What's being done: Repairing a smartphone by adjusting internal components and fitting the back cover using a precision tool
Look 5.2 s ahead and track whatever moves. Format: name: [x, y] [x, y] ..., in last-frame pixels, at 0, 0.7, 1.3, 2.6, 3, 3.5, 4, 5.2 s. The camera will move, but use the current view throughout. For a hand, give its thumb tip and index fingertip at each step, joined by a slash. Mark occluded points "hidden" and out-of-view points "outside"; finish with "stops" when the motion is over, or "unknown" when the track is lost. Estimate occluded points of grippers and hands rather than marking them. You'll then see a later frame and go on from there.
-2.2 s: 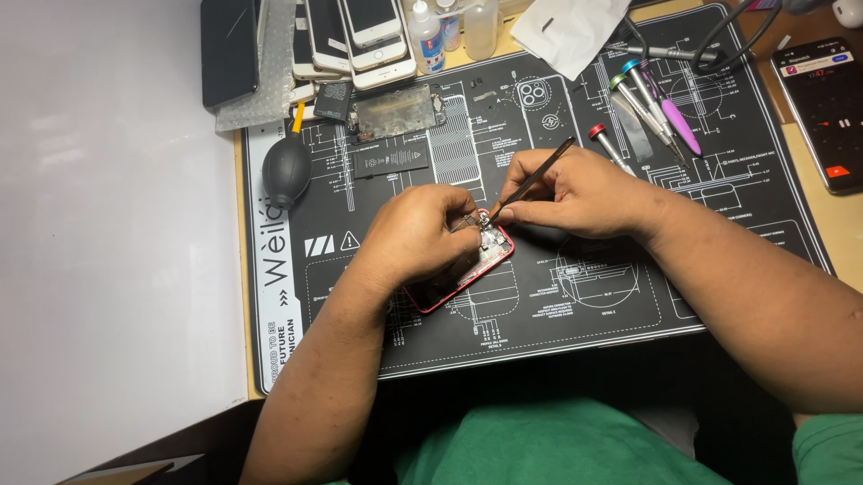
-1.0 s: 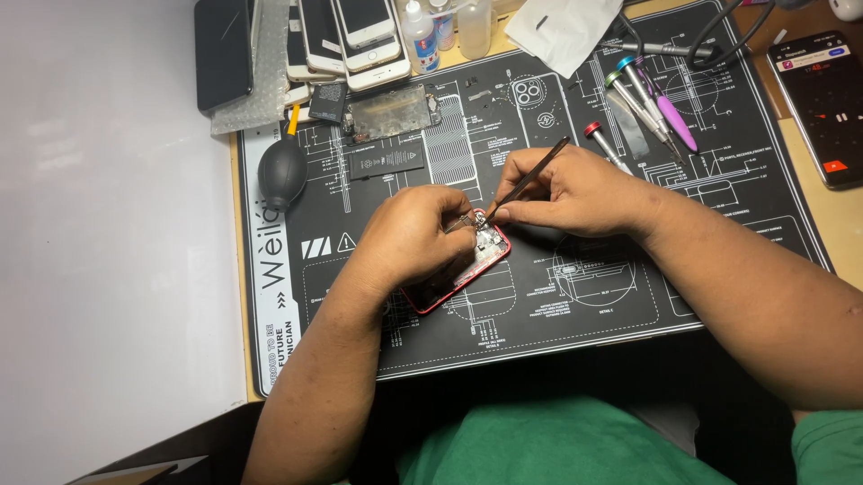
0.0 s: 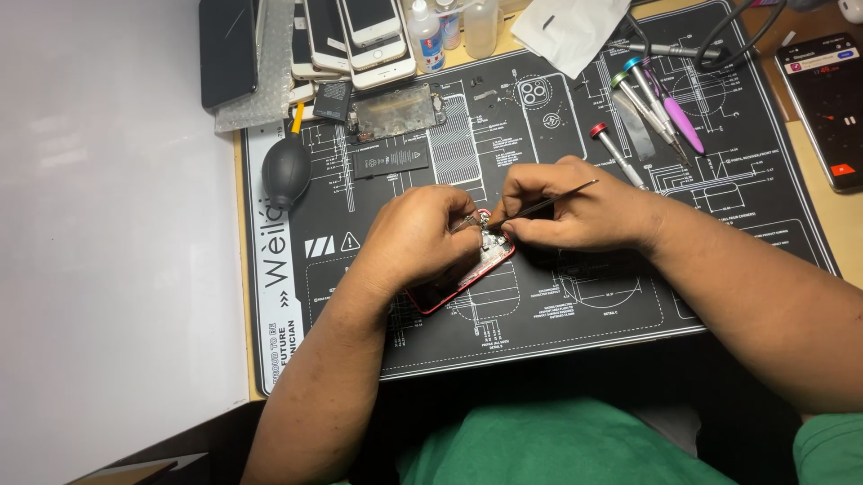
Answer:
opened red smartphone: [461, 264] [461, 264] [462, 265] [459, 262] [466, 260] [459, 263] [434, 244] [493, 200]
black precision tweezers: [542, 205] [543, 197] [541, 194] [627, 154] [669, 128] hidden hidden [658, 162]
left hand: [477, 236]/[464, 236] [478, 236]/[464, 238] [478, 233]/[465, 235] [467, 214]/[463, 210] [477, 203]/[468, 215] [454, 201]/[449, 215] [407, 189]/[412, 198] [457, 201]/[464, 166]
right hand: [503, 226]/[512, 217] [501, 224]/[510, 214] [504, 222]/[519, 212] [565, 149]/[566, 139] [649, 114]/[626, 107] [671, 129]/[629, 131] [566, 175]/[549, 161] [495, 239]/[517, 216]

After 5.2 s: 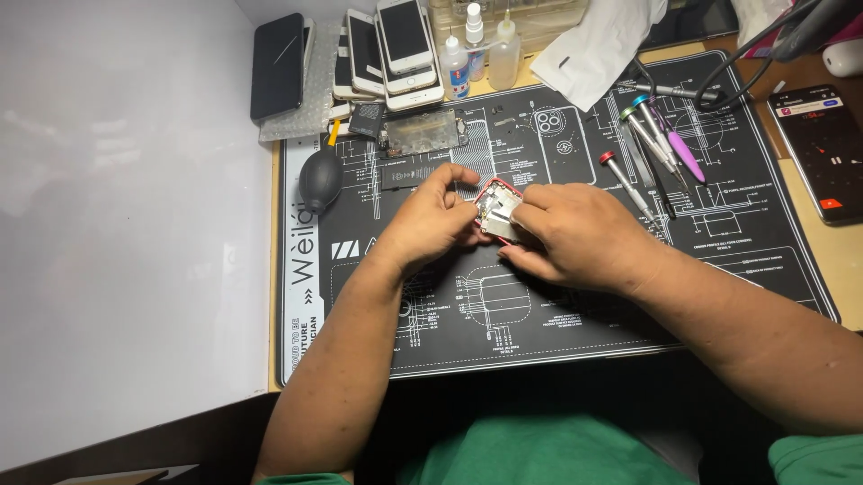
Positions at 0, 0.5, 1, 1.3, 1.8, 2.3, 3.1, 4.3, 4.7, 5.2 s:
opened red smartphone: [507, 216] [502, 231] [504, 239] [512, 244] [516, 247] [524, 250] [522, 246] [517, 244] [532, 243] [515, 219]
left hand: [473, 216]/[481, 185] [476, 253]/[487, 198] [492, 272]/[488, 210] [497, 283]/[484, 217] [489, 254]/[488, 220] [497, 257]/[500, 244] [494, 263]/[504, 248] [480, 262]/[487, 207] [512, 265]/[519, 200] [512, 259]/[497, 197]
right hand: [508, 250]/[529, 230] [509, 256]/[523, 243] [512, 236]/[527, 234] [513, 223]/[510, 218] [524, 227]/[520, 220] [519, 224]/[517, 217] [527, 237]/[531, 224] [528, 243]/[527, 232] [548, 200]/[539, 201] [617, 162]/[613, 154]

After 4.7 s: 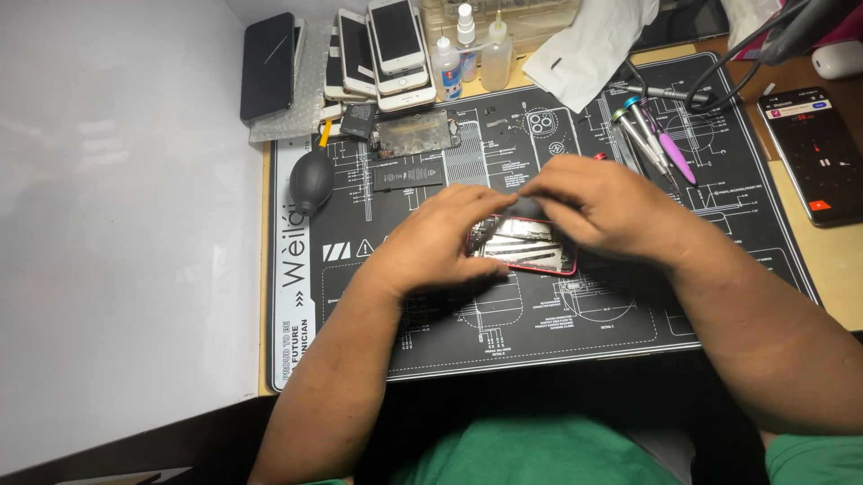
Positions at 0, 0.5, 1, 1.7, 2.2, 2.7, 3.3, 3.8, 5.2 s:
opened red smartphone: [523, 245] [506, 221] stops
black precision tweezers: hidden hidden hidden hidden [613, 167] [588, 199] [560, 227] [569, 217] [580, 219]
left hand: [503, 267]/[510, 202] [503, 261]/[488, 199] [492, 224]/[486, 206] stops
right hand: [539, 202]/[530, 203] [607, 164]/[603, 156] [650, 152]/[664, 166] [633, 137]/[644, 133] [572, 170]/[577, 152] [556, 207]/[559, 200] [538, 221]/[550, 224] [545, 216]/[566, 219] [560, 224]/[573, 221]

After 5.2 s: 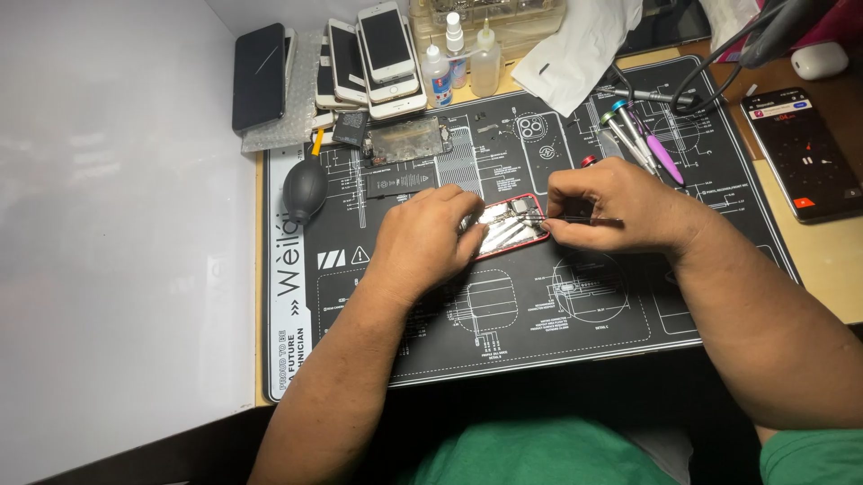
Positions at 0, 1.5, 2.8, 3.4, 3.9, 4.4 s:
opened red smartphone: [503, 228] [504, 226] [504, 225] [495, 229] [487, 232] [485, 233]
black precision tweezers: [572, 220] [575, 221] [596, 180] [548, 201] [539, 216] [515, 199]
left hand: [483, 227]/[474, 212] [487, 217]/[485, 220] [489, 247]/[493, 209] [477, 258]/[462, 247] [477, 261]/[462, 250] [477, 260]/[458, 253]
right hand: [553, 225]/[565, 222] [556, 227]/[566, 226] [567, 177]/[563, 172] [535, 219]/[515, 212] [523, 230]/[516, 225] [517, 225]/[519, 221]

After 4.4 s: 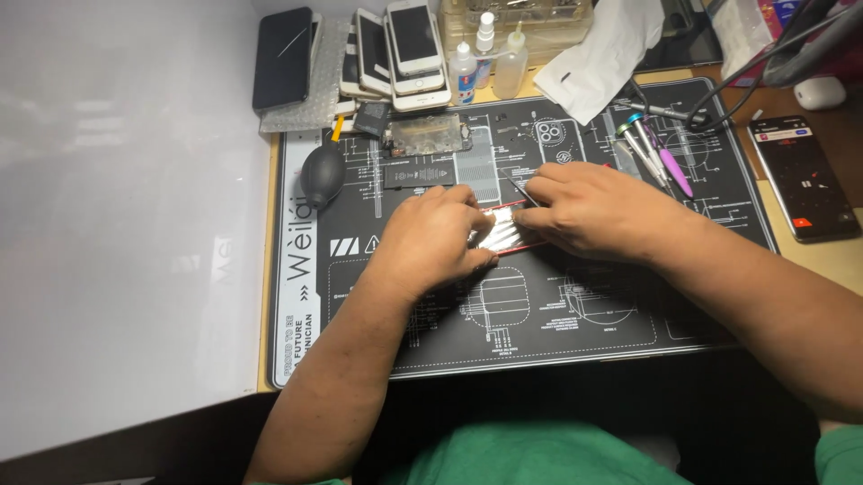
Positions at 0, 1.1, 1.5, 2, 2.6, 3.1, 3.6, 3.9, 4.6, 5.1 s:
black precision tweezers: [531, 199] [553, 217] [548, 215] [555, 214] [551, 212] [544, 211] [549, 214] [541, 212] [528, 210] [565, 208]
left hand: [491, 256]/[472, 248] [499, 254]/[472, 246] [492, 257]/[474, 249] [495, 256]/[473, 251] [495, 256]/[474, 251] [496, 257]/[476, 243] [502, 256]/[478, 240] [504, 256]/[478, 240] [503, 255]/[481, 238] [513, 248]/[495, 219]

